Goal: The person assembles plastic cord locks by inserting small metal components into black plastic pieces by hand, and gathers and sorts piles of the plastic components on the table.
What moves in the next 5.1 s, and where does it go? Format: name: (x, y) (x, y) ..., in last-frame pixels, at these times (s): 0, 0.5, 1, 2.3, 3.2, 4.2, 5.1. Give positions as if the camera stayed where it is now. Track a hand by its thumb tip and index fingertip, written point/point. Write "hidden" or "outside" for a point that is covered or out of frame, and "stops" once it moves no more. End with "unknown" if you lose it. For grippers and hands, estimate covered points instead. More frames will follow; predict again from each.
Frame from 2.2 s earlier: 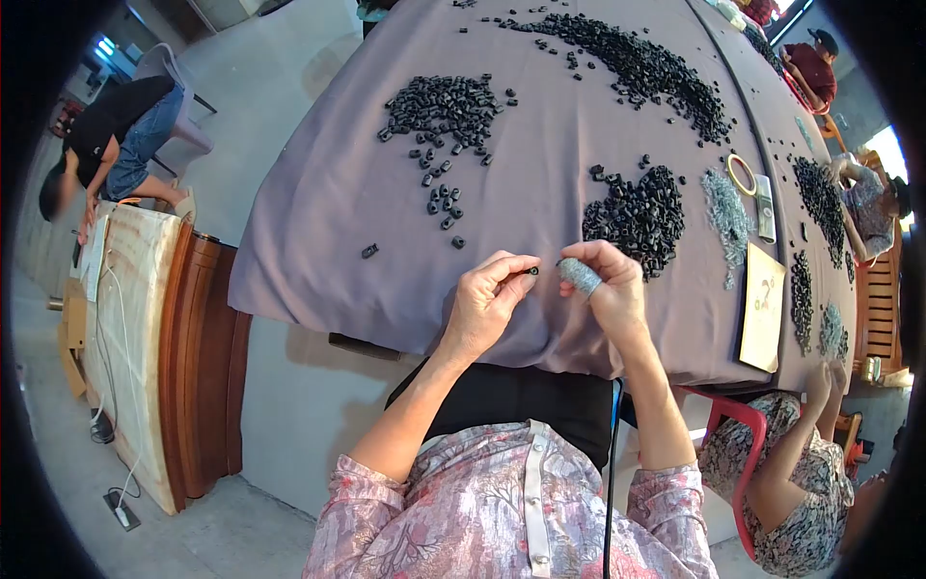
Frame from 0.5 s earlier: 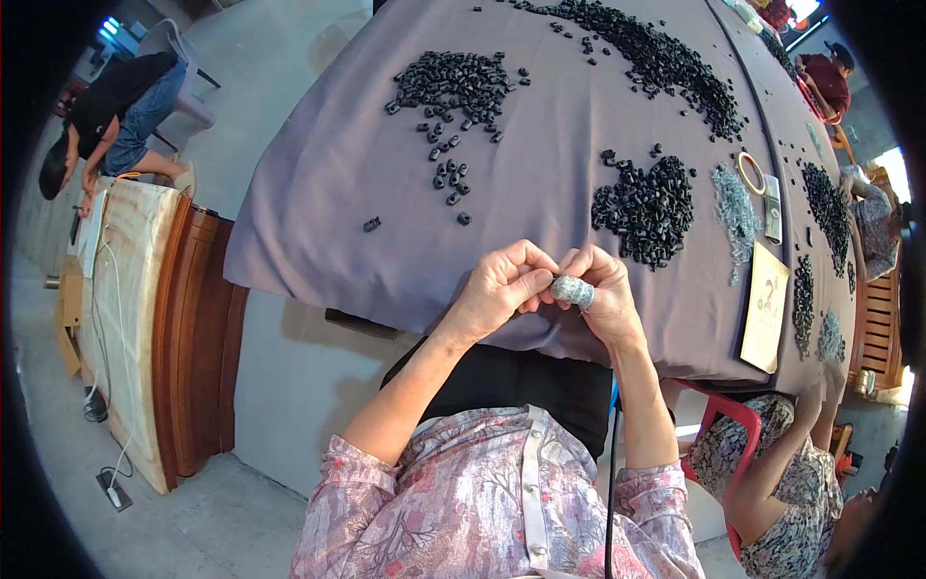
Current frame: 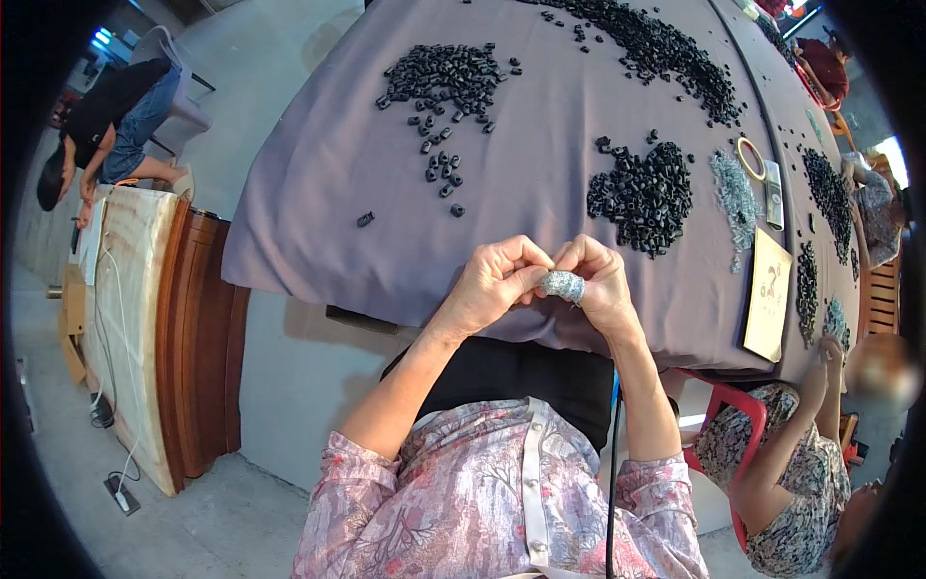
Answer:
black plastic cord lock: (550, 269) (542, 260) (540, 268) hidden (384, 216) stops
black plastic cord lock: (457, 210) (457, 210) (457, 210) (457, 210) (492, 207) (543, 243) (546, 247)
left hand: (548, 271)/(548, 275) (544, 257)/(532, 245) (540, 253)/(544, 248) (385, 213)/(380, 207) (492, 210)/(484, 207) (539, 246)/(542, 234) (544, 254)/(542, 246)
right hand: (544, 279)/(562, 275) (538, 273)/(539, 261) (587, 276)/(595, 254) (719, 224)/(721, 217) (668, 258)/(669, 244) (564, 260)/(559, 231) (628, 177)/(613, 164)

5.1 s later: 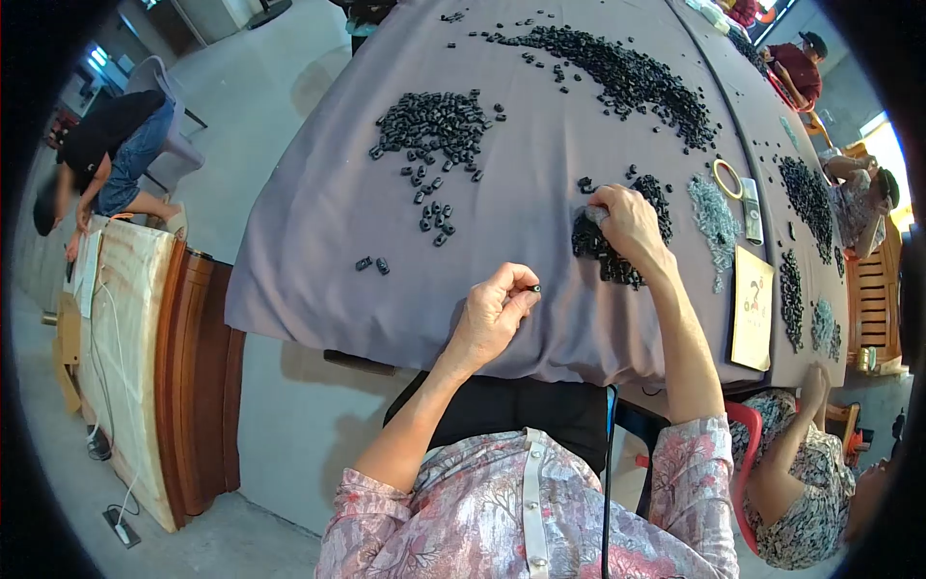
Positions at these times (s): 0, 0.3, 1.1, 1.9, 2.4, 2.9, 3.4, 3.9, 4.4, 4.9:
right hand: (609, 215)/(594, 203) (602, 209)/(592, 205) (576, 249)/(569, 235) (542, 290)/(540, 280) (539, 289)/(539, 285) (534, 285)/(538, 289) (531, 294)/(544, 295) (521, 305)/(526, 294) (531, 298)/(525, 281) (544, 303)/(540, 297)

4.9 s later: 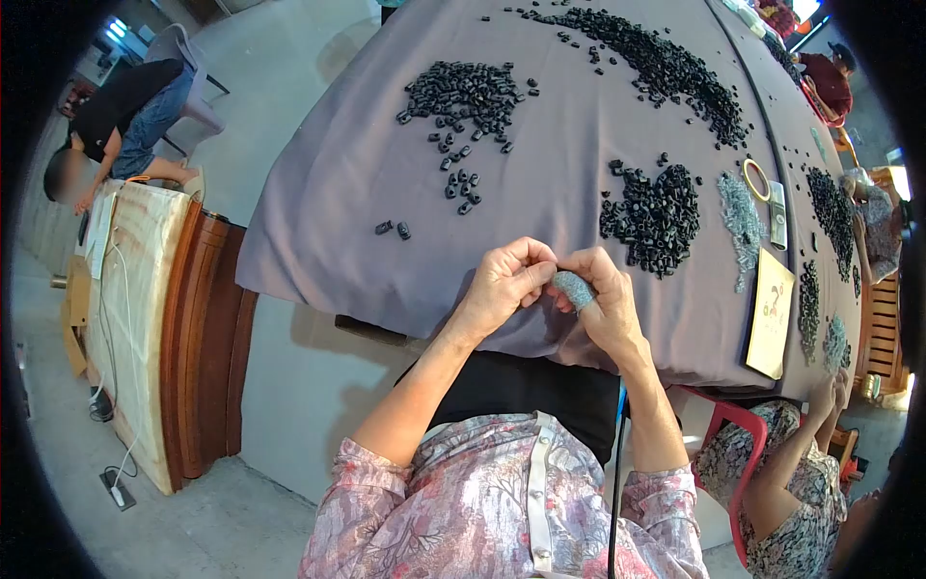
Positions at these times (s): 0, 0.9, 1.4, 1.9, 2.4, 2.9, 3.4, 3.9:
black plastic cord lock: (557, 269) (453, 240) (397, 227) hidden hidden hidden hidden hidden
left hand: (552, 263)/(554, 265) (557, 267)/(554, 258) (415, 218)/(408, 215) (398, 236)/(408, 225) (410, 228)/(397, 234) (291, 284)/(301, 291) (349, 279)/(340, 269) (358, 286)/(352, 273)
right hand: (569, 281)/(566, 274) (547, 286)/(550, 267) (585, 283)/(585, 260) (593, 291)/(590, 278) (591, 289)/(590, 278) (590, 289)/(589, 278) (587, 289)/(588, 278) (592, 295)/(592, 280)

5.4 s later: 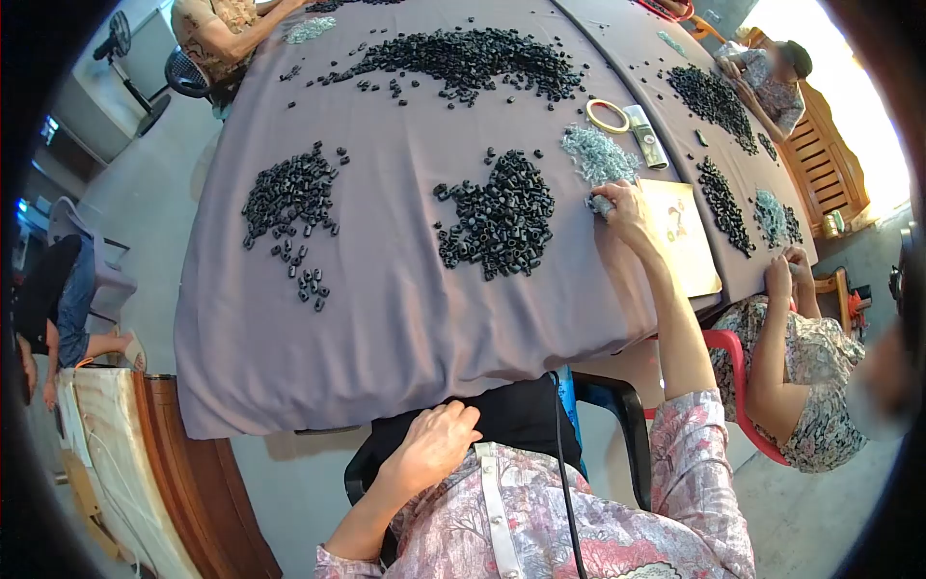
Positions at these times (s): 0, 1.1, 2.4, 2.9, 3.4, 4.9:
left hand: (477, 435)/(470, 420) (442, 324)/(452, 318) (418, 317)/(424, 325) (425, 323)/(433, 325) (324, 422)/(327, 415) (483, 158)/(474, 135)
right hand: (607, 204)/(594, 193) (458, 328)/(457, 305) (596, 226)/(592, 216) (588, 205)/(584, 195) (554, 230)/(560, 236) (515, 145)/(508, 141)

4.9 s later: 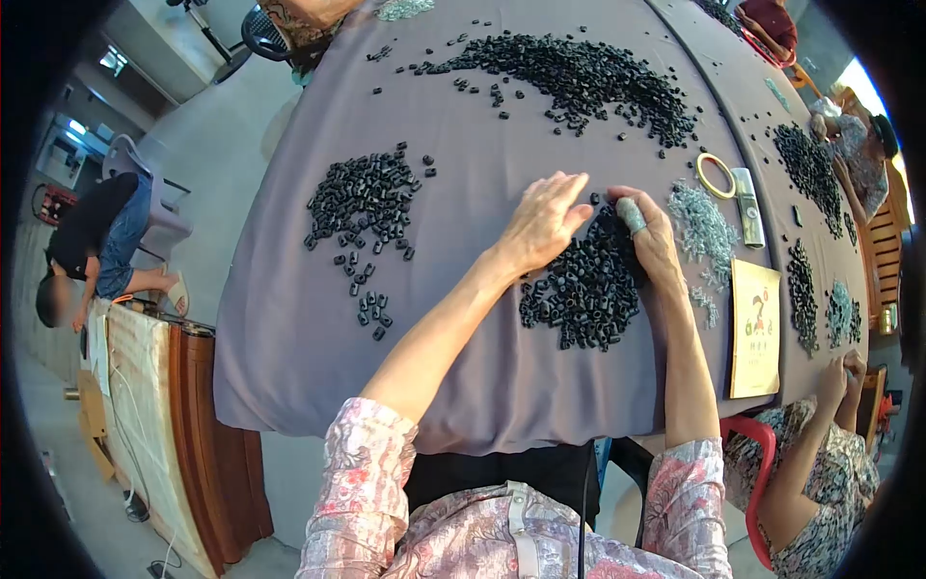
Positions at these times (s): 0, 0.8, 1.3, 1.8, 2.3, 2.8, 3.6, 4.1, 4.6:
pile of black cord lock shells: (362, 200) (379, 202) (374, 224) (380, 235) (360, 250) (364, 271) (346, 260) (374, 272) (374, 272)
left hand: (589, 212)/(582, 179) (381, 138)/(373, 127) (370, 203)/(358, 207) (424, 136)/(398, 144) (418, 212)/(405, 218) (386, 188)/(382, 177) (421, 249)/(418, 242) (400, 101)/(391, 90) (429, 66)/(413, 58)
right hand: (625, 202)/(617, 193) (623, 218)/(610, 227) (620, 219)/(609, 231) (621, 221)/(612, 233) (617, 223)/(610, 232) (618, 224)/(611, 234) (629, 227)/(619, 237) (638, 134)/(631, 134) (689, 81)/(687, 84)

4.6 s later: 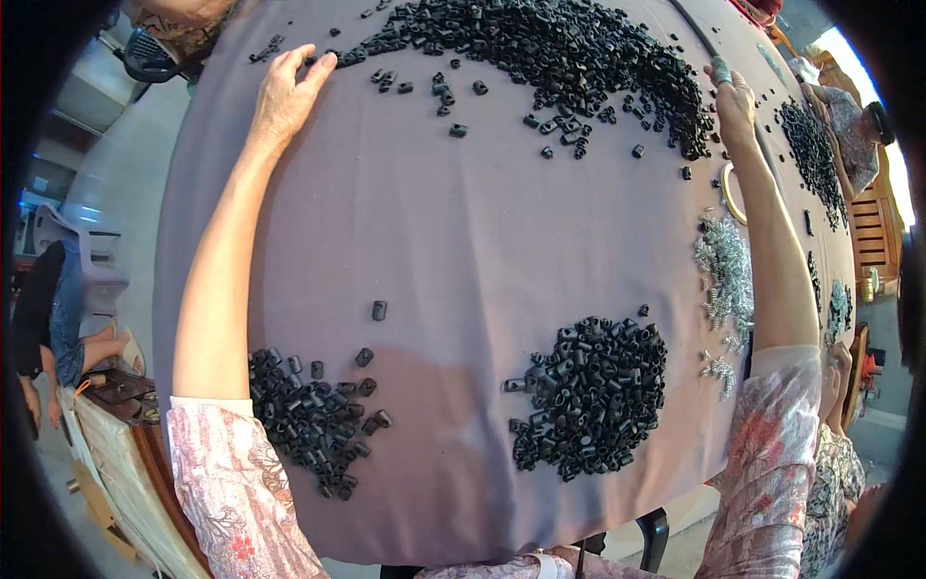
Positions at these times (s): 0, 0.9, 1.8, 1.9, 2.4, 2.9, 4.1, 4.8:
large pile of black plastic pieces: (561, 52) (573, 66) (551, 81) (548, 80) (555, 83) (542, 112) (529, 114) (535, 167)
left hand: (331, 58)/(309, 48) (453, 47)/(446, 32) (458, 107)/(474, 96) (456, 106)/(473, 98) (439, 103)/(469, 89) (444, 101)/(463, 97) (485, 8)/(481, 2) (479, 105)/(487, 82)
right hand: (717, 65)/(709, 66) (645, 60)/(633, 65) (605, 206)/(604, 214) (580, 311)/(588, 298) (640, 184)/(634, 155) (689, 39)/(682, 41) (592, 14)/(579, 8) (539, 105)/(520, 85)

